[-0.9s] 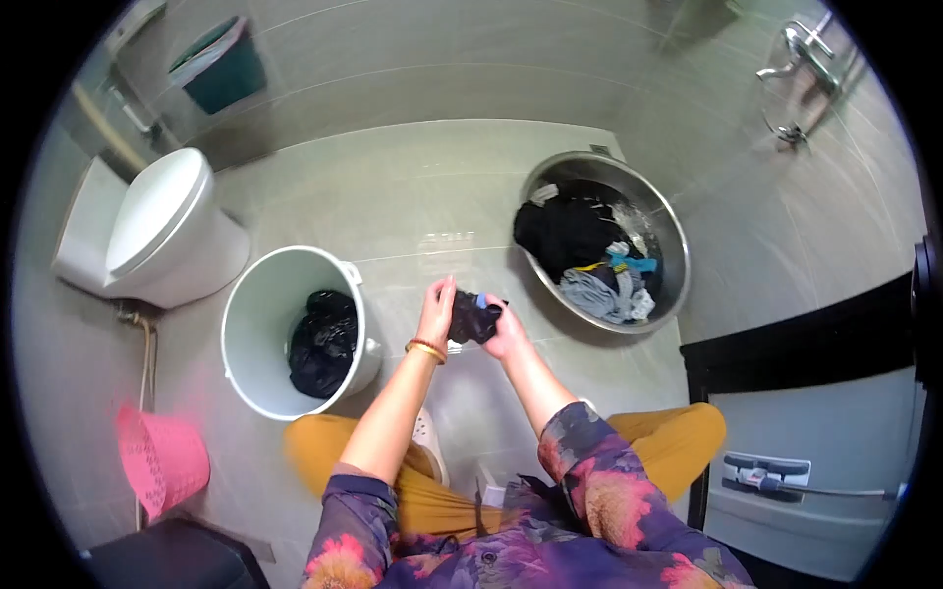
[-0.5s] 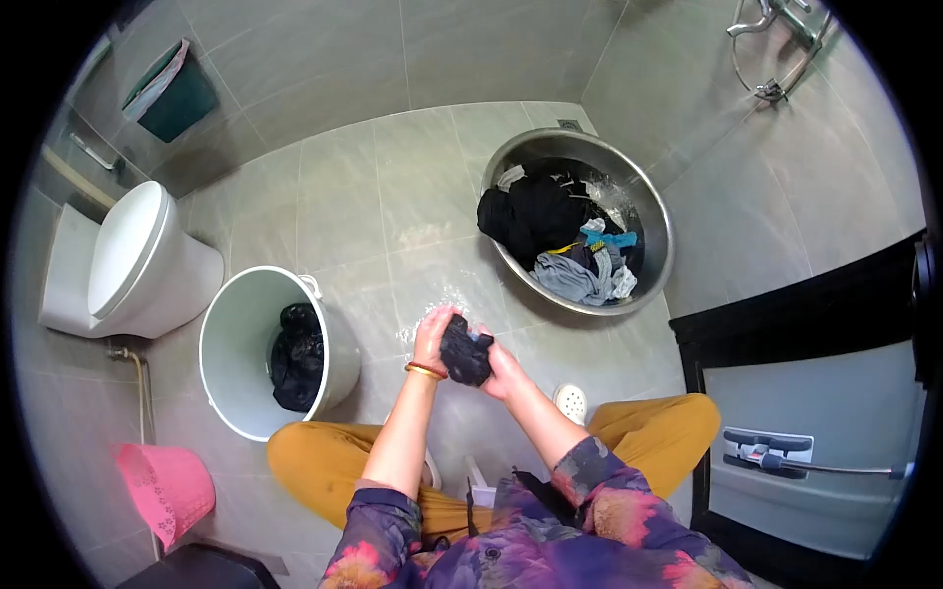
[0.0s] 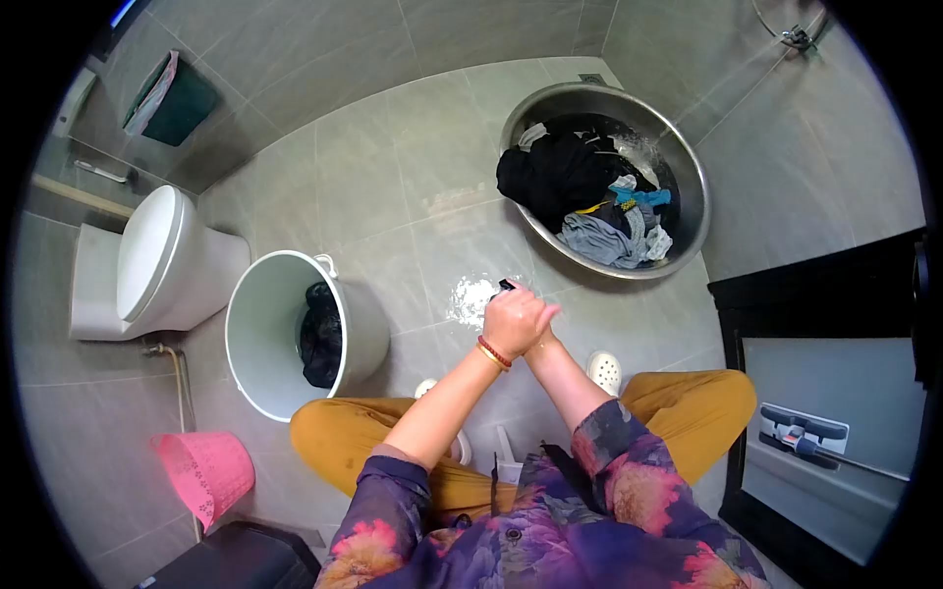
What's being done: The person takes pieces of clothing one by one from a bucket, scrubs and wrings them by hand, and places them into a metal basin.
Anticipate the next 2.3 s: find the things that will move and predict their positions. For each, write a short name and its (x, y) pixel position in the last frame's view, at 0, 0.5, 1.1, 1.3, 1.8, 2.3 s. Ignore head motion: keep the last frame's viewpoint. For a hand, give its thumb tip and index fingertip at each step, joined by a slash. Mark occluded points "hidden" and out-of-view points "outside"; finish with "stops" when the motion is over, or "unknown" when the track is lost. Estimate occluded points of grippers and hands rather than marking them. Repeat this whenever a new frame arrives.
small black garment: (507, 289) (497, 320) (599, 220) stops
large black garment: (320, 342) (320, 342) (320, 342) (320, 342) (322, 342) (249, 322)
left hand: (551, 308)/(539, 307) (490, 267)/(495, 287) (291, 291)/(285, 286) (300, 350)/(283, 350) (321, 371)/(312, 364) (199, 264)/(209, 268)
right hand: (521, 288)/(503, 279) (506, 287)/(499, 295) (626, 250)/(619, 252) (605, 300)/(596, 305) (544, 328)/(547, 330) (397, 313)/(401, 286)

